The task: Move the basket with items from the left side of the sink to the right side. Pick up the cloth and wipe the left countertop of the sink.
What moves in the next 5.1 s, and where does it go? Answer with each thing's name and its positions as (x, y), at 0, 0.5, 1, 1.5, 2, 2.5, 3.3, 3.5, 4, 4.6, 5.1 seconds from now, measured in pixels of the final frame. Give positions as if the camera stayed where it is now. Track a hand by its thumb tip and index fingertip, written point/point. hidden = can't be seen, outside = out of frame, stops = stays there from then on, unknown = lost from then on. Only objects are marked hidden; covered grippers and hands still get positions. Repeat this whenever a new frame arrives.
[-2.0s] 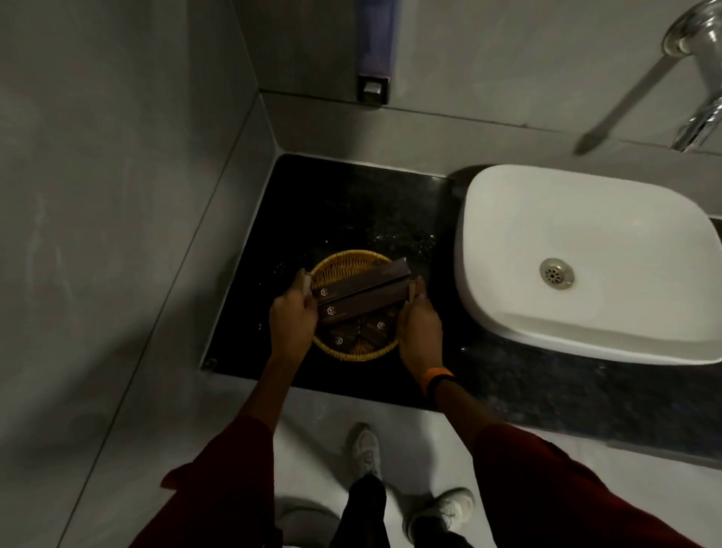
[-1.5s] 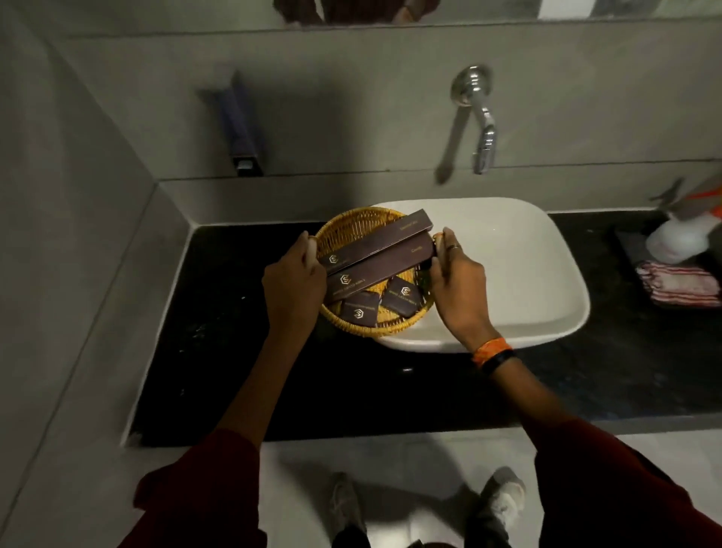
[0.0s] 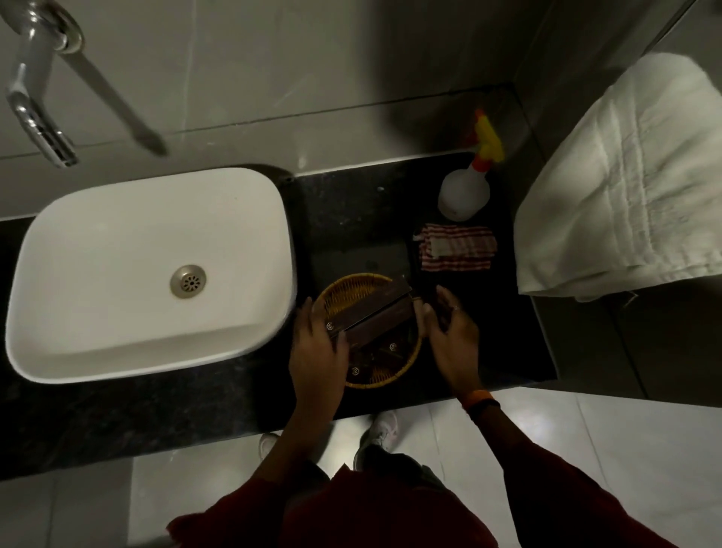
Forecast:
red and white checked cloth: (456, 247) (453, 248) (426, 229) (142, 310) outside (18, 421) (34, 295) outside outside outside outside
left hand: (342, 330)/(319, 299) (435, 258)/(438, 232) (414, 216)/(410, 214) (93, 256)/(127, 257) outside outside outside outside outside/(14, 288) outside outside

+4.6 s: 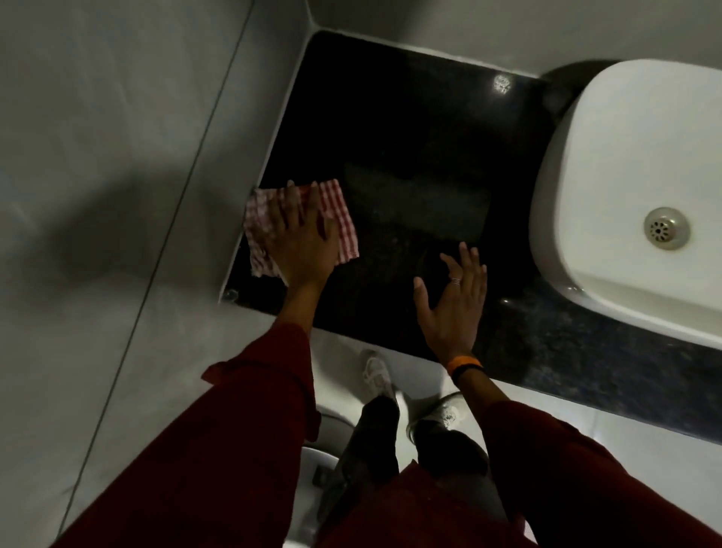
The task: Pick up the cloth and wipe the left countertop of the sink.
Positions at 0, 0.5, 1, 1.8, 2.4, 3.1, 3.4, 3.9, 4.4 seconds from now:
red and white checked cloth: (300, 227) (309, 281) (367, 295) (406, 260) (377, 195) (421, 167) (416, 124) (418, 131) (418, 131)
left hand: (327, 221)/(309, 192) (302, 252)/(273, 256) (295, 227)/(281, 203) (310, 224)/(293, 199) (312, 225)/(294, 195) (317, 228)/(302, 196) (316, 228)/(302, 197) (406, 300)/(400, 253) outside
right hand: (420, 277)/(445, 256) (348, 301)/(358, 270) (351, 337)/(343, 297) (396, 269)/(397, 249) (340, 222)/(353, 183) (391, 187)/(394, 155) (389, 148)/(390, 118) (457, 322)/(484, 284) outside

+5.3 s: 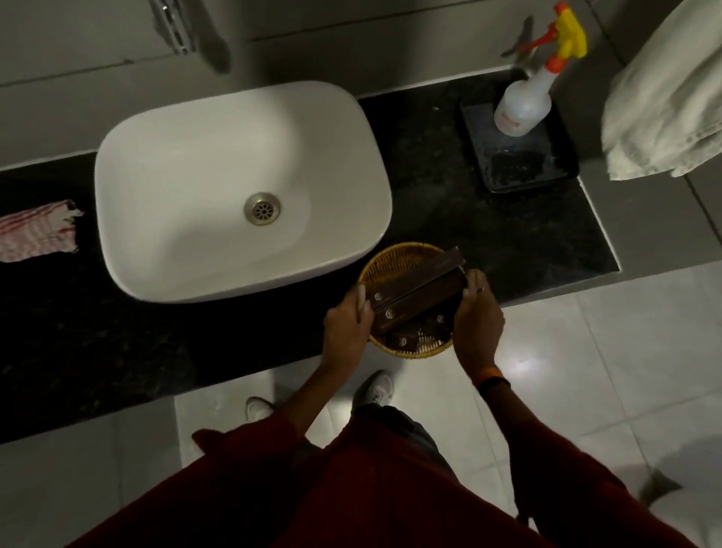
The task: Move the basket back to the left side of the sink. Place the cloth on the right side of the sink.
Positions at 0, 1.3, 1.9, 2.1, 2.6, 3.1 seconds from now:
yellow wicker basket with brown boxes: (414, 301) (96, 327) (89, 339) stops
red and white checked cloth: (36, 230) (36, 230) (43, 229) (14, 215) (270, 153) (510, 153)
left hand: (366, 301)/(363, 291) outside (8, 231)/(7, 229) outside (229, 145)/(229, 131) (483, 151)/(472, 129)
right hand: (468, 285)/(463, 279) (69, 317)/(87, 300) (54, 224)/(81, 222) (18, 205)/(45, 209) (291, 142)/(297, 142) (538, 152)/(532, 147)

